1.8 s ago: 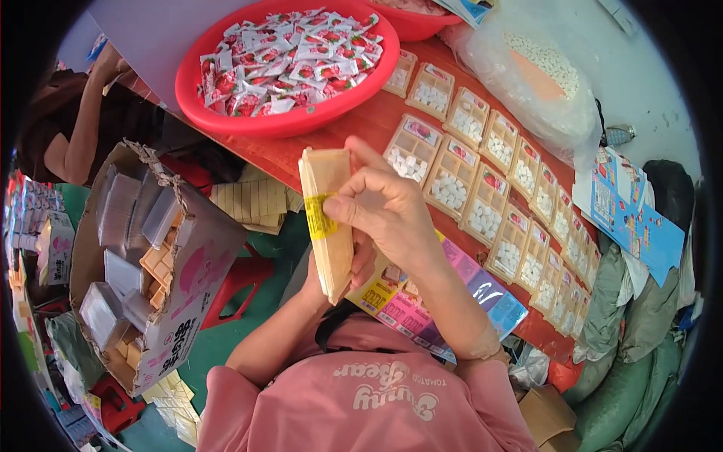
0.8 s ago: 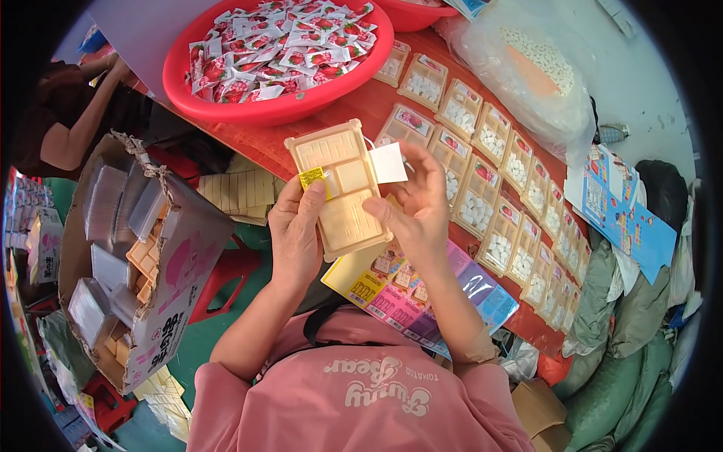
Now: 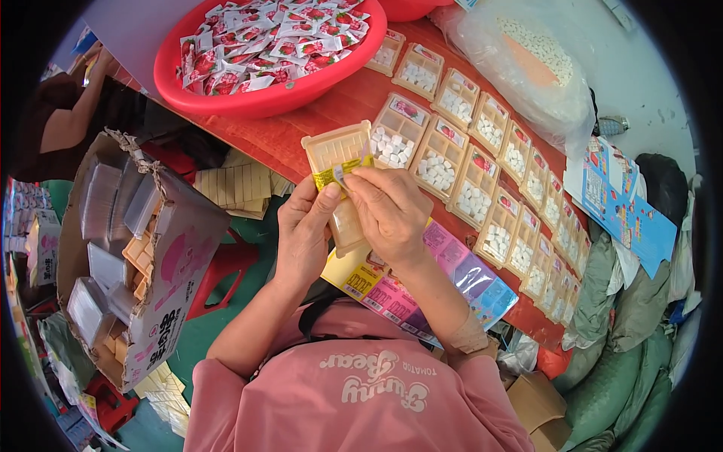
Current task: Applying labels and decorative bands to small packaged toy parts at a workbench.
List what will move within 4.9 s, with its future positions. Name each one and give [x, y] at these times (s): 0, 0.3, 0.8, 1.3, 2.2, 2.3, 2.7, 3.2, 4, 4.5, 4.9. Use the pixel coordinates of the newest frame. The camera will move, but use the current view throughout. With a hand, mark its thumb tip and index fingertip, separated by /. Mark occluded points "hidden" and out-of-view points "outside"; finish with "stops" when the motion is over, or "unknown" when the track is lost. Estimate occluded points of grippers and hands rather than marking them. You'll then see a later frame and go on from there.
beige candy tray: [345, 186] [347, 189] [361, 202] [373, 206] [233, 24] stops
yellow label strip: [336, 175] [338, 176] [357, 188] [364, 197] [234, 26] stops
yellow label strip: [376, 261] [376, 261] [376, 261] [376, 261] [376, 261] [376, 261] [376, 261] [376, 261] [368, 261] [398, 348] [440, 313]
left hand: [329, 182]/[344, 168] [330, 184]/[346, 169] [349, 196]/[359, 178] [366, 206]/[370, 192] [369, 137]/[390, 109] [382, 129]/[399, 104] [395, 146]/[402, 108] [371, 204]/[369, 199] [380, 197]/[365, 198] [369, 205]/[365, 204] [389, 162]/[398, 129]
right hand: [355, 188]/[353, 177] [358, 190]/[356, 175] [348, 182]/[385, 122] [373, 151]/[381, 135] [436, 168]/[430, 163] [441, 165]/[438, 160] [468, 199]/[467, 191] [407, 228]/[412, 210] [399, 220]/[396, 208] [431, 355]/[439, 349] [483, 264]/[498, 245]

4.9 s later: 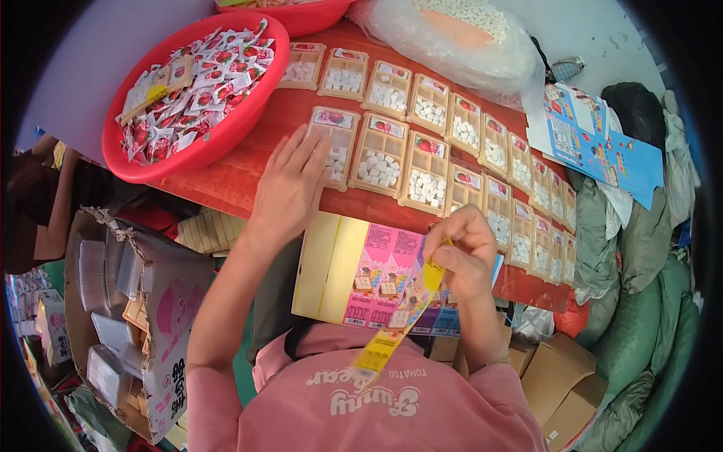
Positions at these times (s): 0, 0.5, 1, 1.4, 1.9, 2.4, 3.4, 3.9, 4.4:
beige candy tray: [331, 147] [266, 186] [270, 202] [270, 202] [270, 202] [261, 221] [255, 227] [257, 241] [279, 205]
yellow label strip: [404, 313] [386, 241] [271, 199] [261, 186] [261, 187] [256, 209] [250, 212] [246, 222] [269, 204]
left hand: [326, 176]/[325, 142] [300, 215]/[273, 178] [178, 214]/[239, 201] [237, 192]/[229, 180] [238, 195]/[228, 182] [230, 222]/[224, 219] [232, 230]/[232, 218] [249, 232]/[265, 205] [249, 215]/[243, 204]
right hand: [435, 254]/[450, 229] [410, 211]/[414, 177] [315, 156]/[321, 131] [294, 168]/[308, 137] [292, 169]/[304, 139] [281, 186]/[287, 152] [262, 192]/[266, 176] [244, 213]/[249, 197] [285, 196]/[278, 193]

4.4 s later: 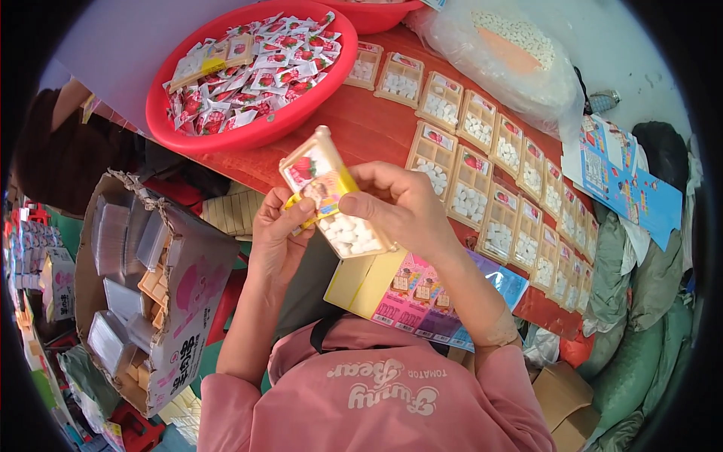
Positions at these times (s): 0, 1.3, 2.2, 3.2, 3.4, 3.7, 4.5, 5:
beige candy tray: [336, 197] [397, 229] [395, 207] [270, 63] stops
yellow label strip: [324, 193] [402, 231] [395, 199] [274, 46] stops
left hand: [300, 202]/[294, 190] [392, 229]/[377, 184] [367, 179]/[371, 171] [345, 199]/[346, 186] [415, 221]/[417, 201] [403, 233]/[404, 217] [388, 222]/[383, 218] [388, 222]/[383, 218]
right hand: [348, 188]/[337, 184] [394, 197]/[358, 189] [393, 190]/[368, 186] [340, 58]/[340, 43] [444, 150]/[431, 142] [450, 256]/[452, 241] [416, 238]/[416, 225] [414, 239]/[414, 227]

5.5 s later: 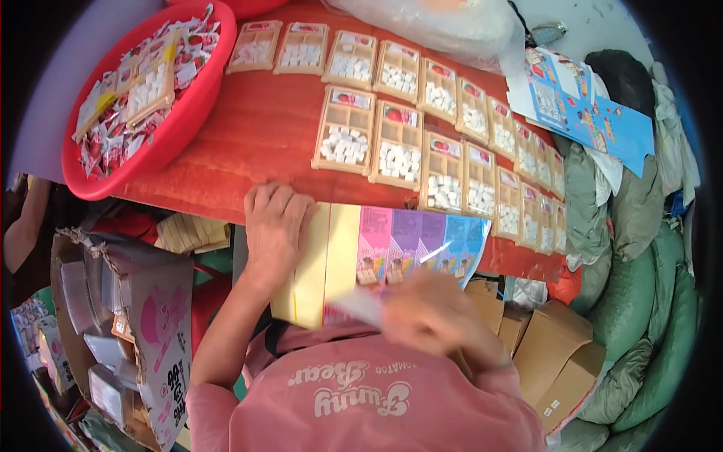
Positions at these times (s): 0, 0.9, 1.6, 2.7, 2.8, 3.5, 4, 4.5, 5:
beige candy tray: [345, 130] [294, 141] [258, 167] [235, 184] [222, 200] [216, 213] [217, 217] [201, 230] [215, 214]
pink label strip: [367, 307] [423, 290] [237, 156] [219, 176] [205, 191] [204, 205] [205, 210] [185, 225] [196, 221]
left hand: [308, 206]/[306, 204] [307, 184]/[300, 151] [189, 167]/[216, 157] [202, 191]/[187, 184] [190, 206]/[178, 202] [190, 218]/[190, 217] [196, 225]/[192, 227] [183, 238]/[198, 206] [204, 223]/[196, 224]
right hand: [404, 313]/[415, 312] [478, 210]/[472, 174] [294, 130]/[302, 108] [252, 151]/[258, 126] [235, 165]/[242, 140] [228, 183]/[232, 165] [228, 183]/[229, 167] [183, 200]/[185, 191] [225, 186]/[226, 186]

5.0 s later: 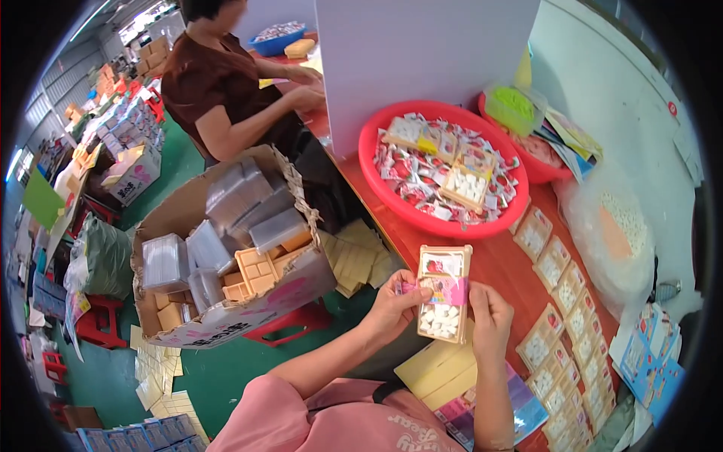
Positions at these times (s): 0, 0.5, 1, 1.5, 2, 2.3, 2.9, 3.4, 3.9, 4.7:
beige candy tray: [443, 294] [457, 299] [467, 304] [455, 308] [466, 314] [470, 320] [470, 324] [466, 322] [466, 334] [473, 336]
pink label strip: [443, 290] [450, 297] [454, 298] [438, 297] [450, 308] [469, 318] [471, 322] [468, 321] [466, 331] [471, 331]
left hand: [426, 290]/[414, 283] [428, 288]/[426, 271] [441, 290]/[450, 273] [449, 300]/[451, 301] [462, 309]/[465, 299] [461, 315]/[468, 314] [462, 322]/[466, 324] [463, 321]/[470, 318] [461, 337]/[469, 321] [470, 340]/[481, 320]
right hand: [469, 288]/[462, 286] [479, 293]/[470, 291] [485, 301]/[469, 297] [456, 311]/[435, 312] [497, 328]/[501, 318] [483, 327]/[489, 321] [471, 332]/[481, 324] [468, 338]/[476, 325] [474, 326]/[495, 308] [479, 316]/[495, 304]

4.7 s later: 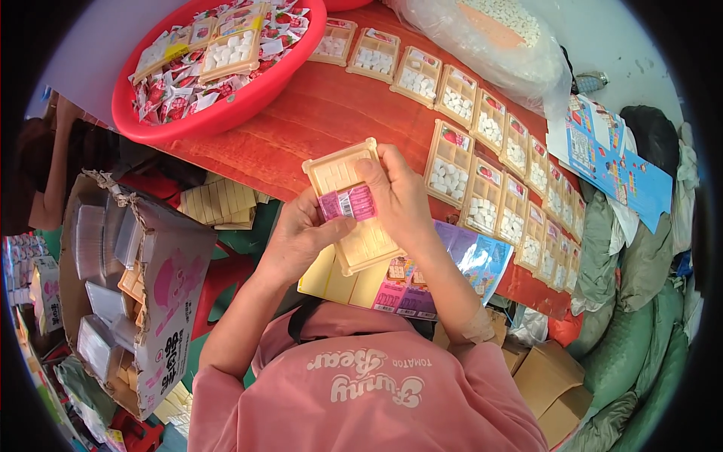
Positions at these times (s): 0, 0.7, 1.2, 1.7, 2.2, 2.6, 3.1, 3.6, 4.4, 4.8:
beige candy tray: [355, 207] [289, 88] [185, 67] stops
beige candy tray: [450, 163] [450, 163] [450, 163] [450, 163] [450, 163] [450, 163] [450, 163] [450, 163] [423, 152] [310, 149]
pink label strip: [347, 203] [268, 74] [188, 69] stops
pink label strip: [396, 272] [396, 272] [396, 272] [396, 272] [399, 266] [401, 265] [409, 262] [427, 297] [473, 278] [448, 223]
left hand: [347, 217]/[349, 185] [241, 118]/[241, 53] [262, 124]/[272, 73] [390, 210]/[389, 203] [391, 209]/[387, 205] [392, 207]/[386, 203] [391, 209]/[387, 205] [386, 217]/[386, 213] [429, 190]/[434, 144] [334, 177]/[320, 138]
right hand: [341, 183]/[362, 156] [389, 168]/[387, 141] [440, 198]/[433, 185] [430, 231]/[434, 217] [415, 230]/[413, 216] [415, 230]/[416, 221] [440, 238]/[449, 219] [444, 298]/[453, 302] [520, 247]/[515, 243] [492, 193]/[486, 164]

